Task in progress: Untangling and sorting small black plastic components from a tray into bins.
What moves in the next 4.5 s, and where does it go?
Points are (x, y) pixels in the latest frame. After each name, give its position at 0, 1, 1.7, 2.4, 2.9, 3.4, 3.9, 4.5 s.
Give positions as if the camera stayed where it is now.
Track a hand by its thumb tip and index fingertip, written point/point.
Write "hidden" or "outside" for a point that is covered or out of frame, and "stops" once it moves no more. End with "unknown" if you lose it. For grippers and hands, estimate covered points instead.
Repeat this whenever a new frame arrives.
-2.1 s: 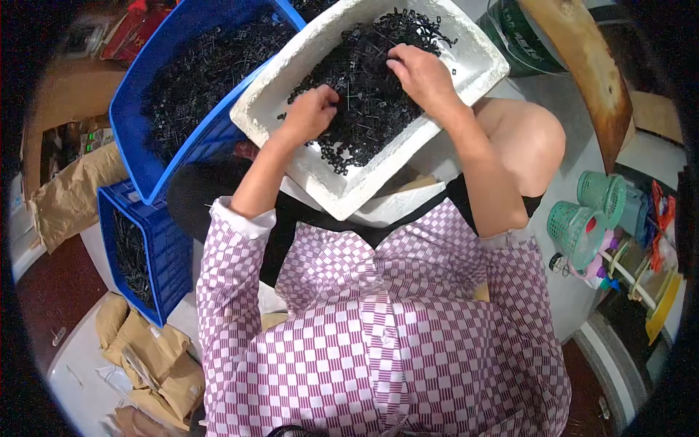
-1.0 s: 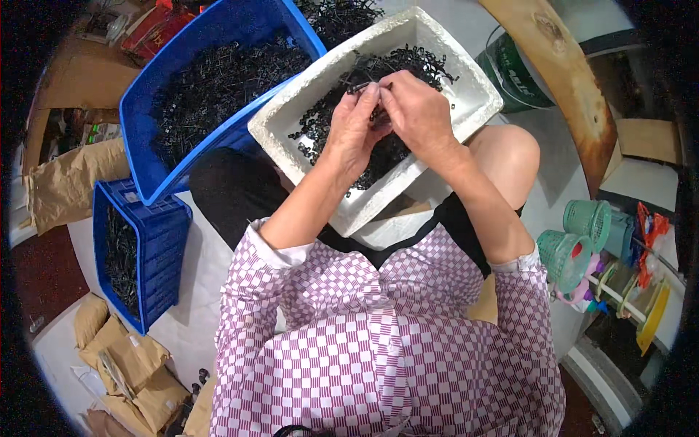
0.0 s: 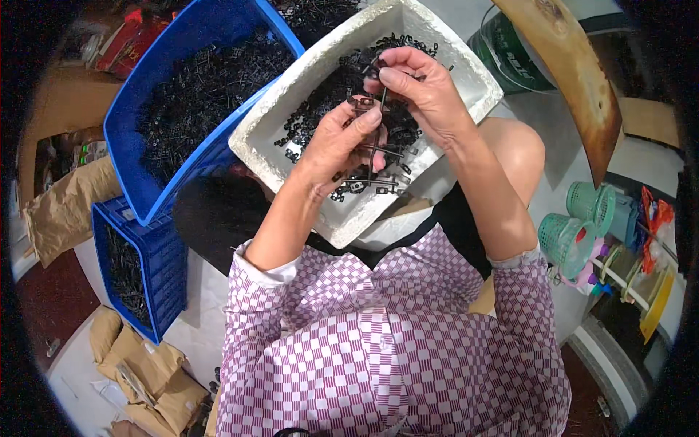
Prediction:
black plastic sprue with small clips: (379, 122) (320, 99) (338, 104) (354, 121) (364, 117) (359, 118) (376, 133) (358, 118)
left hand: (378, 109)/(382, 116) (305, 71)/(314, 77) (329, 80)/(338, 84) (356, 106)/(360, 112) (370, 113)/(371, 121) (360, 116)/(358, 122) (392, 129)/(389, 134) (362, 104)/(363, 111)
right hand: (386, 72)/(380, 62) (395, 71)/(364, 88) (404, 57)/(391, 67) (409, 50)/(395, 61) (394, 52)/(386, 56) (378, 68)/(373, 78) (420, 46)/(415, 51) (373, 72)/(369, 67)

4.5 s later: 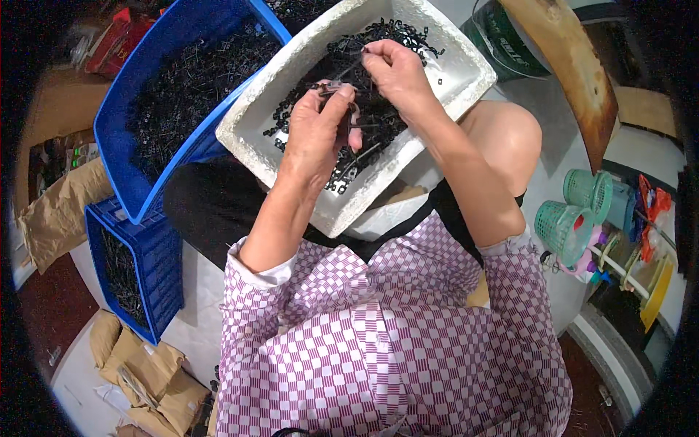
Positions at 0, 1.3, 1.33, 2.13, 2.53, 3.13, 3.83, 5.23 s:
black plastic sprue with small clips: (347, 103) (328, 94) (328, 94) (324, 90) (318, 92) (311, 84) (331, 82) (313, 85)
left hand: (351, 87)/(351, 95) (319, 69)/(322, 75) (319, 70)/(322, 75) (321, 69)/(318, 73) (306, 63)/(307, 69) (307, 62)/(305, 67) (335, 72)/(336, 77) (307, 75)/(312, 79)
right hand: (361, 56)/(358, 52) (347, 73)/(342, 80) (345, 75)/(340, 81) (341, 93)/(342, 101) (369, 47)/(365, 57) (336, 101)/(335, 99) (351, 79)/(349, 79) (364, 89)/(358, 81)

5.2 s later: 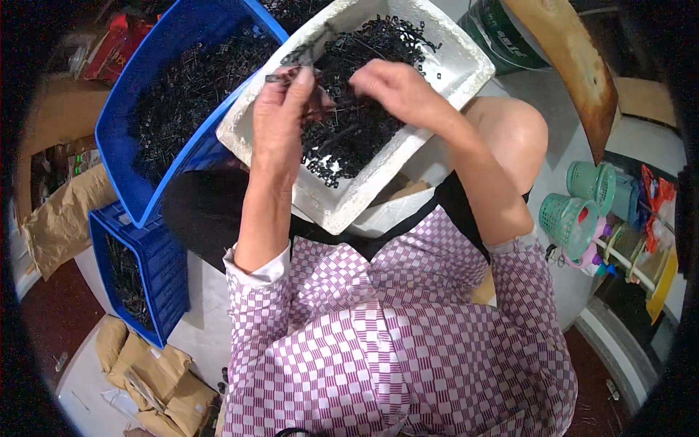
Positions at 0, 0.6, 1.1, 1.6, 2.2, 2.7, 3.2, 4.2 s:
black plastic sprue with small clips: (310, 79) (320, 64) (309, 64) (300, 78) (317, 74) (340, 90) (352, 96) (355, 100)
left hand: (304, 69)/(309, 74) (277, 72)/(275, 65) (292, 58)/(302, 51) (268, 69)/(278, 66) (301, 60)/(317, 64) (335, 77)/(340, 86) (358, 89)/(356, 101) (361, 92)/(359, 105)
right hand: (362, 83)/(356, 75) (392, 40)/(382, 44) (347, 62)/(343, 56) (336, 74)/(329, 73) (346, 54)/(341, 65) (376, 35)/(362, 47) (375, 31)/(370, 41) (376, 28)/(374, 39)

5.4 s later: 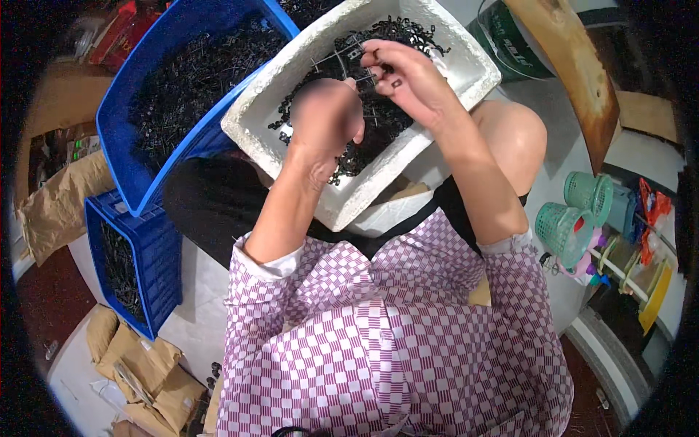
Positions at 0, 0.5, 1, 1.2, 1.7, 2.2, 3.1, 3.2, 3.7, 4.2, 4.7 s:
black plastic sprue with small clips: (347, 85) (354, 85) (350, 89) (352, 87) (331, 79) (325, 72) (311, 87) (313, 87) (312, 87) (308, 87) (291, 92)
left hand: (356, 83)/(354, 94) (355, 82)/(357, 90) (355, 82)/(354, 91) (359, 81)/(354, 91) (327, 65)/(335, 74) (330, 64)/(335, 72) (292, 61)/(305, 68) (295, 61)/(308, 67) (296, 58)/(307, 65) (289, 60)/(299, 67) (266, 64)/(278, 68)
right hand: (383, 49)/(374, 46) (368, 56)/(359, 54) (378, 57)/(373, 62) (360, 72)/(357, 78) (361, 61)/(351, 64) (358, 59)/(356, 61) (344, 76)/(337, 71) (338, 80)/(332, 75) (352, 62)/(354, 55) (336, 78)/(335, 72) (343, 84)/(340, 80)

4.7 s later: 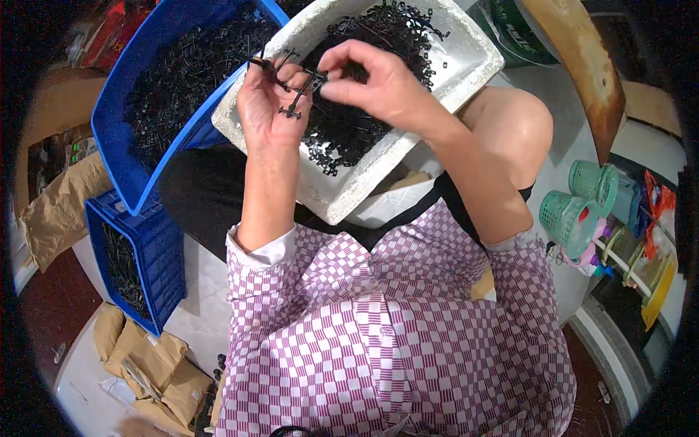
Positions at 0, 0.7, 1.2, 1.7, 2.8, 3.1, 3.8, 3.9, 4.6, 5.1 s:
black plastic sprue with small clips: (284, 83) (305, 60) hidden hidden hidden hidden hidden hidden hidden hidden
black plastic sprue with small clips: hidden hidden hidden hidden (361, 52) (318, 81) (326, 57) (334, 64) (362, 55) (330, 57)
left hand: (258, 55)/(270, 59) (294, 53)/(307, 58) outside (257, 37)/(267, 42) (330, 95)/(326, 93) (316, 78)/(338, 74) (303, 57)/(331, 56) (314, 60)/(338, 61) (327, 60)/(342, 57) (326, 54)/(339, 54)
right hand: (337, 72)/(334, 69) (375, 47)/(369, 49) (344, 140)/(332, 124) (374, 80)/(376, 69) (411, 32)/(418, 26) (378, 39)/(362, 43) (374, 43)/(358, 45) (365, 62)/(357, 53) (371, 40)/(367, 47) (360, 58)/(360, 51)

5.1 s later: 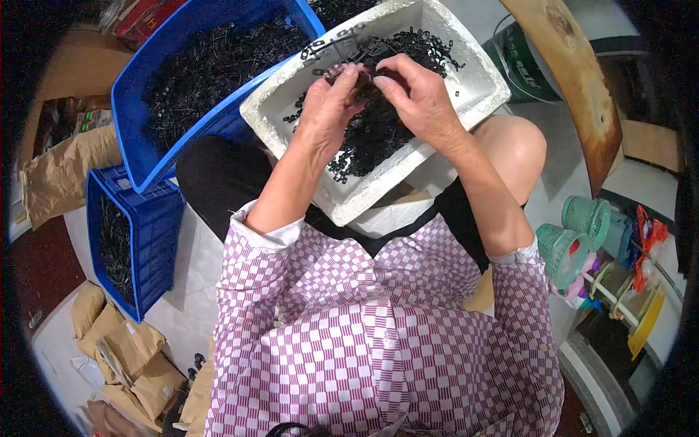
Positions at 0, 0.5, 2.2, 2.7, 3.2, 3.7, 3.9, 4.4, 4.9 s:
black plastic sprue with small clips: (356, 70) (375, 69) (351, 80) (374, 94) (359, 87) (330, 85) (343, 84) (349, 83) (329, 82)
left hand: (353, 67)/(362, 69) (326, 54)/(365, 60) (333, 59)/(350, 67) (360, 72)/(378, 84) (345, 68)/(361, 81) (311, 66)/(331, 81) (329, 67)/(346, 83) (339, 70)/(355, 88) (303, 60)/(324, 67)
right hand: (383, 75)/(384, 69) (395, 63)/(388, 63) (390, 67)/(379, 74) (395, 75)/(389, 85) (389, 63)/(383, 75) (370, 81)/(366, 94) (363, 91)/(359, 102) (399, 76)/(389, 75) (362, 100)/(359, 100)

